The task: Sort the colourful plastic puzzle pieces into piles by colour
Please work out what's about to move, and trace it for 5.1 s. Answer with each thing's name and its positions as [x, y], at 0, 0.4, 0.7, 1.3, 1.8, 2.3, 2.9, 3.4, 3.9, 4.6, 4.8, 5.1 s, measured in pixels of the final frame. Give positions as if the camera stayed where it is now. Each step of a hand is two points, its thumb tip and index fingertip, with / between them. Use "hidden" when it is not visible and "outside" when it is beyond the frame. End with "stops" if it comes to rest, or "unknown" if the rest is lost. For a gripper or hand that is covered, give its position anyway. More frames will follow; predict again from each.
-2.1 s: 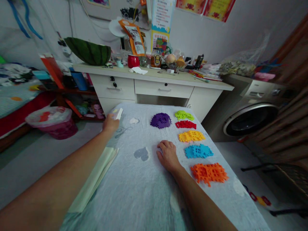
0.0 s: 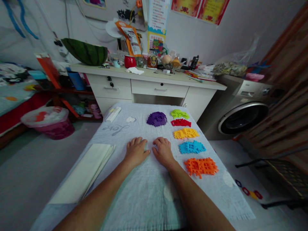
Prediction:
bunch of yellow puzzle pieces: [186, 133] [186, 133] [186, 133] [186, 133] [186, 133] [186, 133] [186, 133] [183, 134] [163, 135] [148, 139] stops
left hand: [148, 151]/[147, 142] [146, 147]/[147, 142] [144, 146]/[146, 142] [142, 143]/[144, 140] [140, 140]/[142, 137] [138, 139]/[141, 136] [138, 139]/[140, 136] [139, 139]/[141, 137] [145, 143]/[143, 134] [142, 141]/[142, 132] [140, 137]/[140, 132] [140, 137]/[139, 131]
right hand: [153, 148]/[153, 144] [153, 148]/[152, 144] [153, 148]/[152, 144] [153, 147]/[153, 144] [153, 147]/[153, 143] [151, 142]/[152, 138] [170, 118]/[173, 116] [185, 132]/[191, 127] [164, 138]/[166, 130] [172, 138]/[172, 133] unknown

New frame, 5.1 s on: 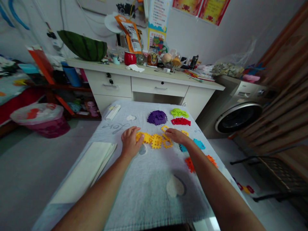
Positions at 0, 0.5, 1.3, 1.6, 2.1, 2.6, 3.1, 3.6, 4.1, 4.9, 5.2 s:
bunch of yellow puzzle pieces: [150, 139] [154, 143] [153, 145] [156, 148] [156, 152] [156, 152] [156, 152] [153, 162] [153, 154] [154, 162] [154, 162]
bunch of blue puzzle pieces: [193, 146] [190, 145] [173, 138] [156, 136] [158, 138] [158, 138] [150, 140] [151, 146] [166, 149] stops
bunch of orange puzzle pieces: [197, 164] [197, 164] [197, 164] [197, 164] [197, 164] [197, 164] [197, 164] [197, 164] [197, 164] [186, 157] [180, 152]
left hand: [142, 135]/[141, 130] [155, 154]/[158, 139] [157, 155]/[156, 153] [151, 144]/[150, 141] [152, 146]/[151, 140] [141, 141]/[143, 135] [140, 140]/[142, 135] [145, 141]/[146, 137] [154, 155]/[158, 148] [155, 155]/[155, 146] [155, 155]/[155, 145]
right hand: [166, 134]/[165, 135] [192, 147]/[194, 134] [174, 144]/[173, 132] [159, 141]/[155, 127] [178, 143]/[177, 135] [176, 149]/[175, 142] [152, 145]/[153, 131] [155, 152]/[150, 144] [173, 146]/[172, 138] [188, 159]/[186, 149] [175, 142]/[173, 138]

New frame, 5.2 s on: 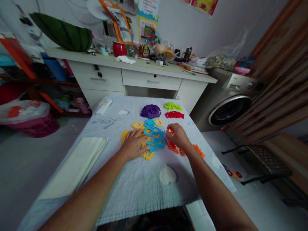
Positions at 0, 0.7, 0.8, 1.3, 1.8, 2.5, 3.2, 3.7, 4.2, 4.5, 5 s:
bunch of blue puzzle pieces: [155, 138] [155, 138] [155, 138] [155, 138] [155, 138] [155, 138] [155, 138] [148, 132] [148, 133] [146, 137] [143, 134]
bunch of orange puzzle pieces: [172, 142] [163, 142] [163, 142] [167, 138] [147, 137] [150, 137] [147, 138] [145, 138] [143, 139] stops
left hand: [148, 147]/[148, 138] [150, 147]/[149, 135] [150, 147]/[148, 136] [150, 147]/[149, 135] [146, 143]/[142, 125] [136, 132]/[137, 126] [142, 137]/[140, 128] [136, 134]/[134, 128] [131, 129]/[131, 123] [136, 134]/[137, 125] [133, 133]/[134, 128]
right hand: [168, 134]/[166, 130] [181, 157]/[187, 137] [181, 156]/[186, 140] [172, 146]/[173, 132] [154, 135]/[154, 123] [179, 158]/[180, 152] [152, 127]/[150, 124] [151, 128]/[149, 125] [151, 127]/[147, 123] [148, 131]/[147, 123] [149, 128]/[144, 124]

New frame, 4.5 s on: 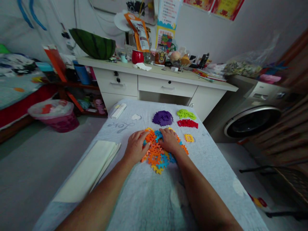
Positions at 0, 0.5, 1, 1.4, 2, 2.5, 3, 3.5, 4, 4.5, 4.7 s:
bunch of blue puzzle pieces: [163, 152] [163, 154] [151, 151] hidden hidden hidden hidden hidden hidden hidden hidden
bunch of orange puzzle pieces: [155, 150] [154, 150] [156, 157] [161, 146] [162, 144] [160, 141] [162, 142] [163, 144] [160, 143] [155, 140] [153, 141]
left hand: [148, 143]/[150, 133] [145, 140]/[146, 135] [144, 139]/[147, 133] [152, 146]/[151, 138] [147, 143]/[149, 138] [142, 138]/[143, 137] [141, 139]/[143, 134] [146, 143]/[149, 135] [142, 140]/[142, 135] [138, 137]/[141, 133] [135, 135]/[137, 130]
right hand: [160, 140]/[159, 131] [161, 138]/[157, 133] [153, 150]/[150, 140] [167, 153]/[160, 147] [167, 147]/[166, 149] [167, 148]/[164, 145] [181, 140]/[179, 138] [171, 142]/[168, 139] [170, 145]/[165, 140] [163, 152]/[158, 152] [167, 151]/[162, 153]

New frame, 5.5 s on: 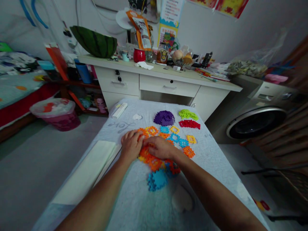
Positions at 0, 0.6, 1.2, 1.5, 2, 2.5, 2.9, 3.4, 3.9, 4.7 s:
bunch of orange puzzle pieces: [151, 155] [162, 155] hidden hidden hidden hidden hidden hidden hidden hidden
bunch of red puzzle pieces: [190, 124] [186, 123] [187, 126] [185, 128] [177, 131] [173, 128] [171, 133] [171, 139] stops
left hand: [142, 137]/[143, 134] [149, 143]/[148, 134] [166, 195]/[173, 160] [158, 159]/[159, 147] [162, 155]/[160, 139] [165, 185]/[168, 154] [161, 162]/[159, 146] [158, 152]/[156, 142] stops
right hand: [151, 149]/[143, 148] [182, 125]/[190, 119] [186, 129]/[187, 127] [182, 132]/[182, 130] [176, 130]/[175, 128] [175, 127]/[176, 120] [173, 133]/[173, 131] [183, 124]/[190, 121] [183, 136]/[185, 132] [185, 140]/[183, 135]

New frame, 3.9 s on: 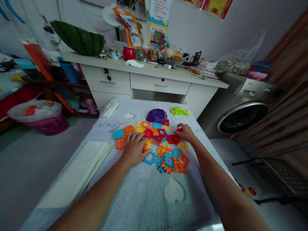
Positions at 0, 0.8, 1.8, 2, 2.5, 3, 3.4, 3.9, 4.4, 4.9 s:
bunch of red puzzle pieces: [163, 136] [163, 136] [164, 138] [162, 139] [156, 143] [157, 140] [160, 139] [156, 138] [154, 136] [154, 136]
left hand: [150, 149]/[149, 140] [150, 149]/[149, 140] [151, 150]/[150, 140] [151, 149]/[150, 140] [153, 150]/[150, 135] [153, 153]/[154, 148] [157, 156]/[158, 143] [149, 143]/[149, 139] [136, 136]/[132, 128] [135, 136]/[133, 127]
right hand: [174, 132]/[177, 128] [177, 136]/[174, 132] [174, 141]/[175, 136] [174, 136]/[176, 133] [161, 140]/[158, 134] [166, 140]/[168, 128] [164, 176]/[162, 150] [169, 140]/[168, 131] [152, 115]/[159, 107] [149, 114]/[154, 110]

